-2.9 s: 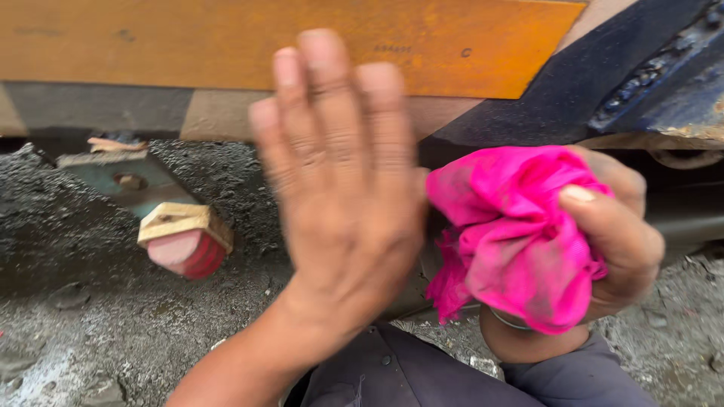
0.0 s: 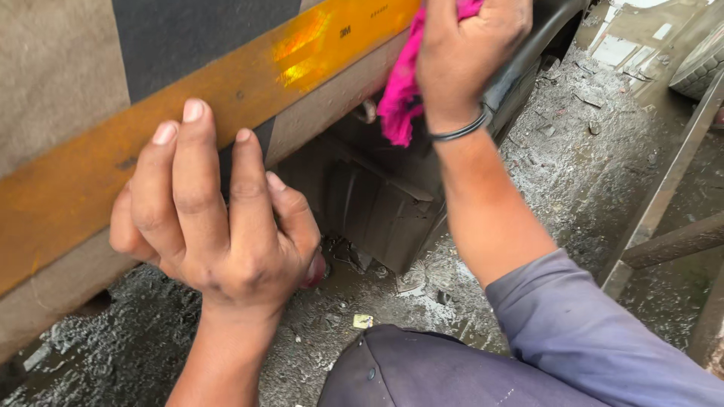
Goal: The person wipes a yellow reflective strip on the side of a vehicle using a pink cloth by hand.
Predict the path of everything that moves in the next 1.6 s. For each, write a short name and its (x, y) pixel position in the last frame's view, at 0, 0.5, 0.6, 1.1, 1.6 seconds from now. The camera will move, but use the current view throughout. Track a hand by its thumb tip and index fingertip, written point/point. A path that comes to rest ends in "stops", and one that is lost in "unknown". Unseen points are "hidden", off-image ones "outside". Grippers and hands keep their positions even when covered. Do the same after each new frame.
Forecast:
pink cloth: hidden (414, 59) (321, 90) (321, 99) (297, 110)

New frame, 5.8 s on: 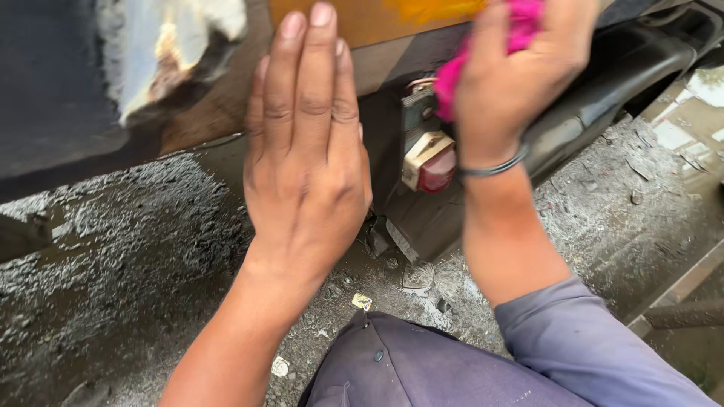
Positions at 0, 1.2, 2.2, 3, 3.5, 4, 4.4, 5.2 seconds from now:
pink cloth: (481, 51) (454, 79) hidden (320, 43) (313, 53) (328, 56) (320, 70) (352, 66)
left hand: (334, 117)/(329, 45) (317, 117)/(288, 49) (319, 114)/(297, 50) (337, 107)/(290, 50) (308, 108)/(275, 58) (294, 127)/(275, 72) (293, 129)/(274, 76) (296, 132)/(282, 78)
right hand: outside outside/(475, 26) unknown

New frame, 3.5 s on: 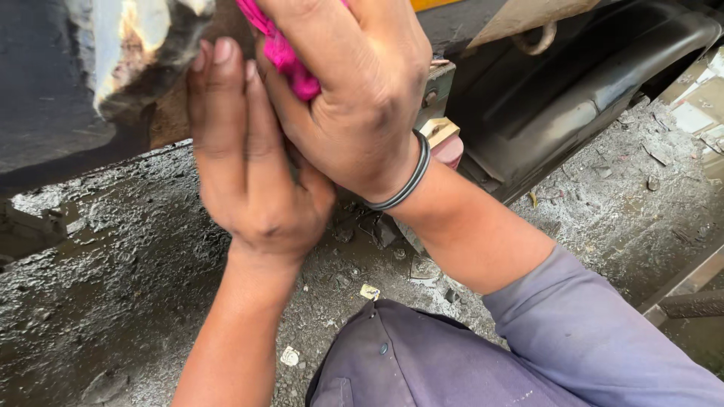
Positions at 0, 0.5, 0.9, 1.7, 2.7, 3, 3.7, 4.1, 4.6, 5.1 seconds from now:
pink cloth: (283, 51) (299, 54) (290, 68) (324, 63) (247, 55) (243, 32) (293, 31) (314, 38) (344, 28) (346, 67)
left hand: (284, 106)/(246, 56) (269, 126)/(247, 72) (269, 129)/(245, 75) (273, 132)/(254, 77) (227, 87)/(221, 39) (266, 102)/(253, 43) (278, 67)/outside (304, 55)/(289, 1) (341, 65)/(332, 11) (343, 75)/(334, 33)
right hand: (283, 54)/outside (307, 51)/(284, 6) (293, 62)/(281, 9) (326, 60)/(324, 12) (297, 139)/(283, 52) (310, 119)/(279, 49) (339, 131)/(335, 57) (346, 135)/(349, 64) (394, 126)/(407, 57) (416, 126)/(425, 65)

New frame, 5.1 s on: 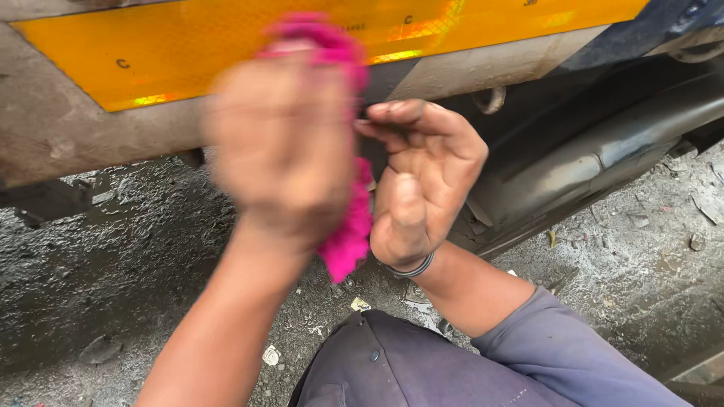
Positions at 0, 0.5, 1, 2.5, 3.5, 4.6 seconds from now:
pink cloth: (339, 102) (339, 98) (336, 115) (363, 60) (500, 38) (462, 53)
left hand: (337, 109)/(329, 66) (347, 110)/(339, 79) (325, 105)/(316, 59) (353, 54)/(358, 20) (519, 72)/(519, 46) (454, 63)/(457, 28)
right hand: (405, 178)/(438, 109) (411, 184)/(443, 112) (409, 183)/(436, 113) (448, 162)/(440, 137) (586, 112)/(643, 54) (560, 108)/(621, 48)

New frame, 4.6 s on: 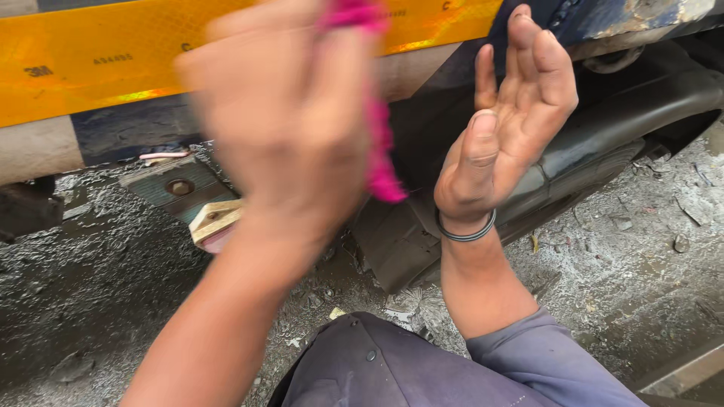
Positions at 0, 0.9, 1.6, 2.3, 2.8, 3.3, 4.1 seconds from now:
pink cloth: (364, 74) (404, 70) (312, 113) (335, 84) (193, 147) (232, 155) (161, 155)
left hand: (360, 84)/(354, 51) (409, 77)/(396, 67) (294, 98)/(295, 86) (344, 106)/(333, 82) (167, 131)/(153, 110) (216, 118)/(204, 107) (118, 133)/(100, 96)
right hand: (485, 118)/(545, 50) (464, 115)/(530, 56) (427, 115)/(508, 48) (364, 118)/(444, 27) (349, 119)/(426, 33) stops

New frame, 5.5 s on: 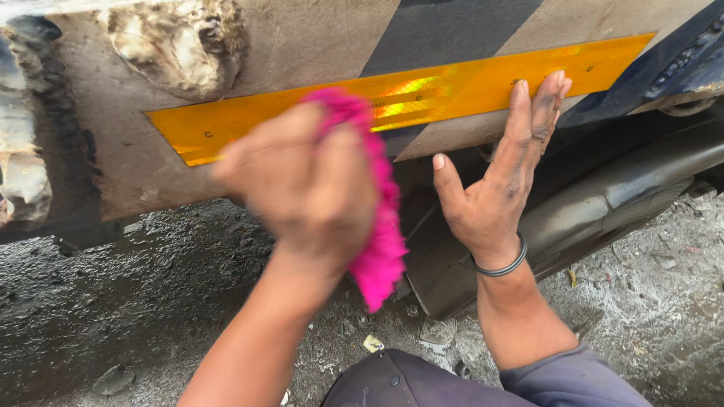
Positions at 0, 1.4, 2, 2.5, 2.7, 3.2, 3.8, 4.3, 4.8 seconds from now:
pink cloth: (364, 175) (384, 140) (413, 142) (353, 152) (350, 156) (371, 159) (374, 155) (355, 159) (354, 168)
left hand: (350, 136)/(348, 130) (374, 138)/(377, 127) (411, 147)/(407, 133) (329, 132)/(328, 116) (320, 137)/(320, 122) (347, 140)/(354, 131) (358, 143)/(359, 132) (328, 136)/(334, 129) (330, 138)/(334, 126)

